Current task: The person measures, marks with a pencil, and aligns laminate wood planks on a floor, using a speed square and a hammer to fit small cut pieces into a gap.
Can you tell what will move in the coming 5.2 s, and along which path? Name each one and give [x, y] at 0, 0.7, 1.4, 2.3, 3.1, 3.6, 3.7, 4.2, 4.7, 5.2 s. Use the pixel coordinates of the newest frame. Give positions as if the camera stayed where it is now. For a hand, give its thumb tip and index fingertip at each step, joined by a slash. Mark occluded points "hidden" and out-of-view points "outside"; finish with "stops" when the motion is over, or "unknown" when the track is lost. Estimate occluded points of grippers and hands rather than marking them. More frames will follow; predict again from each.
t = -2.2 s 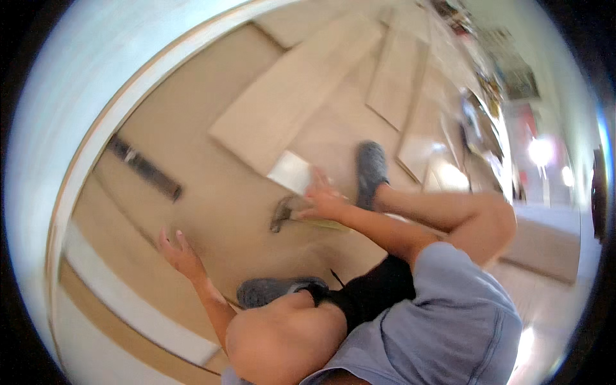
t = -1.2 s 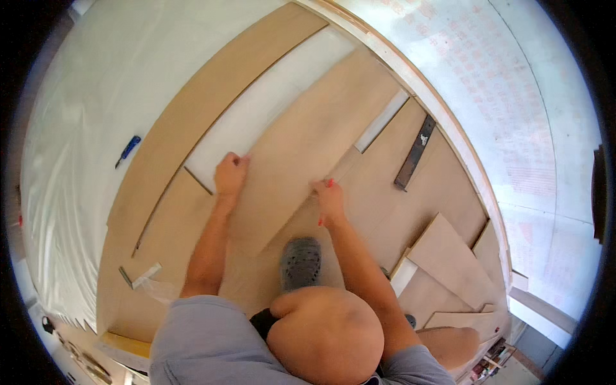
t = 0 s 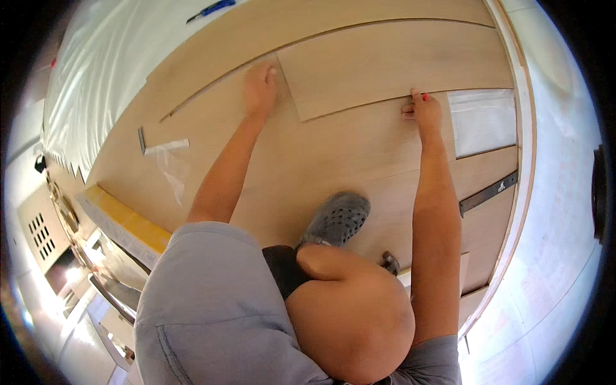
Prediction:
medium-length laminate plank: [395, 60] [388, 62] [409, 67] [378, 64] stops
red pencil: [424, 98] [435, 98] [461, 109] [456, 101] [346, 126] [339, 118] [339, 118] [341, 114] [339, 116] [415, 202]
left hand: [281, 68]/[277, 59] [300, 87]/[290, 70] [293, 80]/[293, 84] [298, 83]/[288, 80] [302, 81]/[292, 66] [302, 78]/[292, 64] [303, 78]/[292, 63] [302, 79]/[292, 63] [303, 81]/[295, 66] [296, 80]/[291, 65]
right hand: [415, 86]/[411, 102] [422, 87]/[419, 99] [460, 88]/[457, 94] [462, 86]/[463, 94] [334, 117]/[335, 120] [323, 117]/[325, 112] [323, 117]/[326, 113] [324, 113]/[328, 111] [323, 114]/[326, 112] [414, 181]/[410, 178]

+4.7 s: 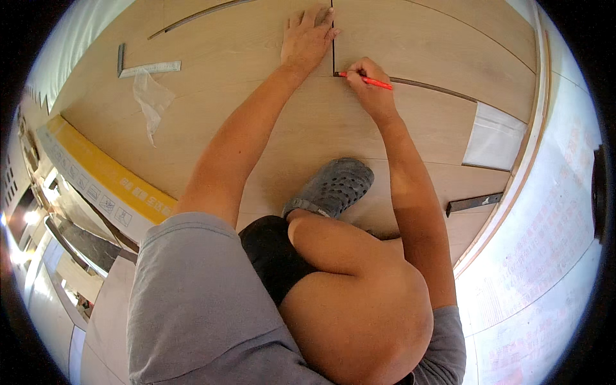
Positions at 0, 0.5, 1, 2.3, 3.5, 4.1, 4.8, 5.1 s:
red pencil: [367, 81] [414, 191] [401, 227] [371, 130] [395, 87] [395, 87] [326, 43] [295, 158]
metal try square: [147, 68] [147, 68] [147, 68] [211, 76] [337, 33] [337, 35] [339, 11] [339, 35]
clear plastic scrap: [152, 101] [152, 101] hidden [211, 87] [293, 35] [293, 35] [291, 33] [273, 131]
left hand: [338, 31]/[334, 12] [326, 27]/[326, 11] [202, 41]/[187, 30] [193, 48]/[184, 42] outside outside outside outside
right hand: [351, 73]/[354, 72] [420, 171]/[414, 166] [398, 213]/[401, 212] [368, 118]/[371, 111] [389, 80]/[395, 71] [390, 79]/[394, 72] [321, 47]/[325, 36] [295, 149]/[296, 146]

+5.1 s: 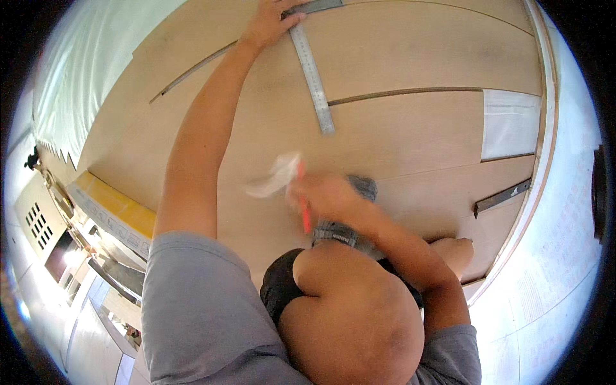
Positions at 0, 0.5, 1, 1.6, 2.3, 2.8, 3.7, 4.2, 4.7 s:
red pencil: [303, 197] [382, 136] [351, 128] [326, 88] [405, 108] [399, 217] [371, 327] [348, 316] [379, 295]
metal try square: [309, 67] [304, 70] [307, 69] [304, 65] [303, 64] [252, 120] hidden hidden hidden
clear plastic scrap: [277, 176] [388, 74] [398, 79] [398, 79] [400, 72] [397, 183] [398, 317] [371, 313] [371, 313]
long laminate plank: hidden hidden hidden hidden hidden hidden [440, 271] [440, 271] [436, 283]
left hand: [297, 21]/[296, 5] [296, 17]/[295, 5] [301, 29]/[299, 1] [294, 40]/[300, 4] [298, 24]/[296, 3] [220, 94]/[208, 83] [376, 246]/[388, 264] [407, 251]/[424, 250] [457, 237]/[454, 230]
right hand: [302, 189]/[302, 185] [371, 125]/[374, 116] [342, 118]/[342, 107] [315, 81]/[319, 74] [392, 110]/[398, 97] [397, 221]/[396, 212] [373, 324]/[378, 320] [352, 314]/[347, 309] [387, 295]/[384, 288]

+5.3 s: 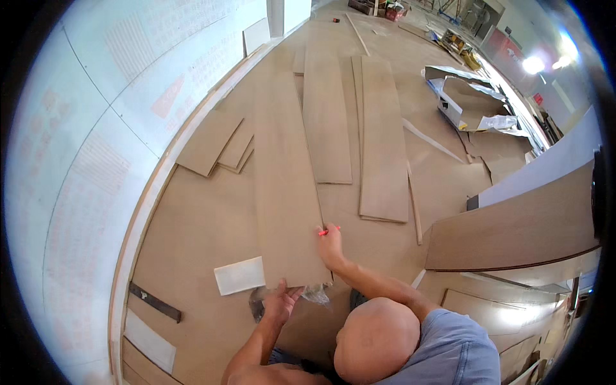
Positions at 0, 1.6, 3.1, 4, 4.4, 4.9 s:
red pencil: [326, 232] [426, 275] [557, 240] [562, 245] [473, 298] [421, 311]
long laminate plank: [287, 173] [314, 123] stops
left hand: [283, 278]/[289, 274] outside/[73, 351] [315, 178]/[315, 163] [305, 183]/[310, 175] [282, 202]/[284, 194] [345, 313]/[357, 291]
right hand: [317, 225]/[323, 232] [414, 283]/[416, 277] [555, 227]/[564, 253] [556, 229]/[562, 250] [472, 295]/[473, 299] [415, 312]/[413, 314]

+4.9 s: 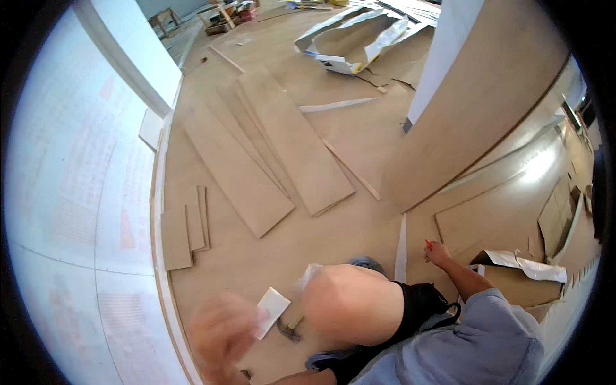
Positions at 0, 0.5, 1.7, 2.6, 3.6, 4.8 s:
red pencil: [428, 246] [401, 265] [285, 212] [284, 189] [330, 218] [359, 219]
long laminate plank: [236, 173] [236, 173] [236, 173] [235, 171] [277, 168] [317, 133]
long laminate plank: [256, 144] [256, 144] [256, 144] [246, 147] [287, 144] hidden
left hand: [253, 333]/[255, 318] outside [272, 356]/[273, 325] [241, 210]/[240, 220] [280, 221]/[279, 235] [259, 235]/[250, 231]
right hand: [424, 251]/[424, 253] [400, 268]/[403, 270] [284, 223]/[281, 203] [276, 198]/[287, 199] [322, 224]/[328, 226] [349, 207]/[345, 215]

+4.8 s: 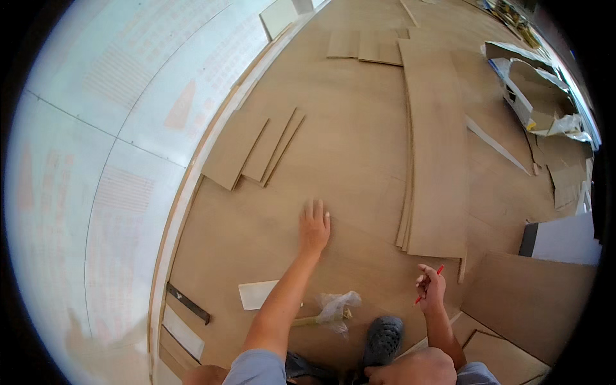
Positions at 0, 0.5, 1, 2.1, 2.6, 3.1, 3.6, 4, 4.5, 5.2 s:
red pencil: [429, 285] [381, 134] [376, 99] [380, 79] [383, 77] [378, 77] [304, 127] [310, 107] [321, 148] [336, 168]
short laminate offcut: [381, 47] [381, 47] [381, 47] [362, 47] [347, 41] [246, 96] [241, 139] [269, 123] [276, 153] [285, 178]
short laminate offcut: [343, 44] [343, 44] [343, 44] [336, 38] [344, 45] [244, 117] [245, 152] hidden hidden [281, 163]
short laminate offcut: [234, 149] [234, 149] [234, 149] [234, 149] [234, 149] [234, 149] [234, 149] hidden hidden [284, 175]
short laminate offcut: [271, 141] [271, 141] [271, 141] [271, 141] [271, 141] [271, 141] [271, 141] [295, 139] [292, 154] [287, 182]
short laminate offcut: [286, 146] [286, 146] [286, 146] [286, 146] [286, 146] [286, 146] [286, 146] [296, 142] [297, 183] [287, 180]
left hand: [326, 214]/[319, 202] [309, 189]/[299, 177] [308, 202]/[298, 189] [342, 66]/[321, 60] [335, 58]/[329, 58] [219, 130]/[222, 129] [234, 163]/[218, 153] [260, 151]/[245, 140] [263, 176]/[252, 163] [267, 206]/[254, 188]
right hand: [432, 266]/[421, 267] [378, 137]/[379, 130] [371, 103]/[375, 93] [377, 82]/[381, 71] [377, 79]/[381, 71] [371, 80]/[376, 75] [299, 135]/[299, 120] [296, 119]/[306, 109] [306, 156]/[319, 148] [325, 183]/[327, 161]

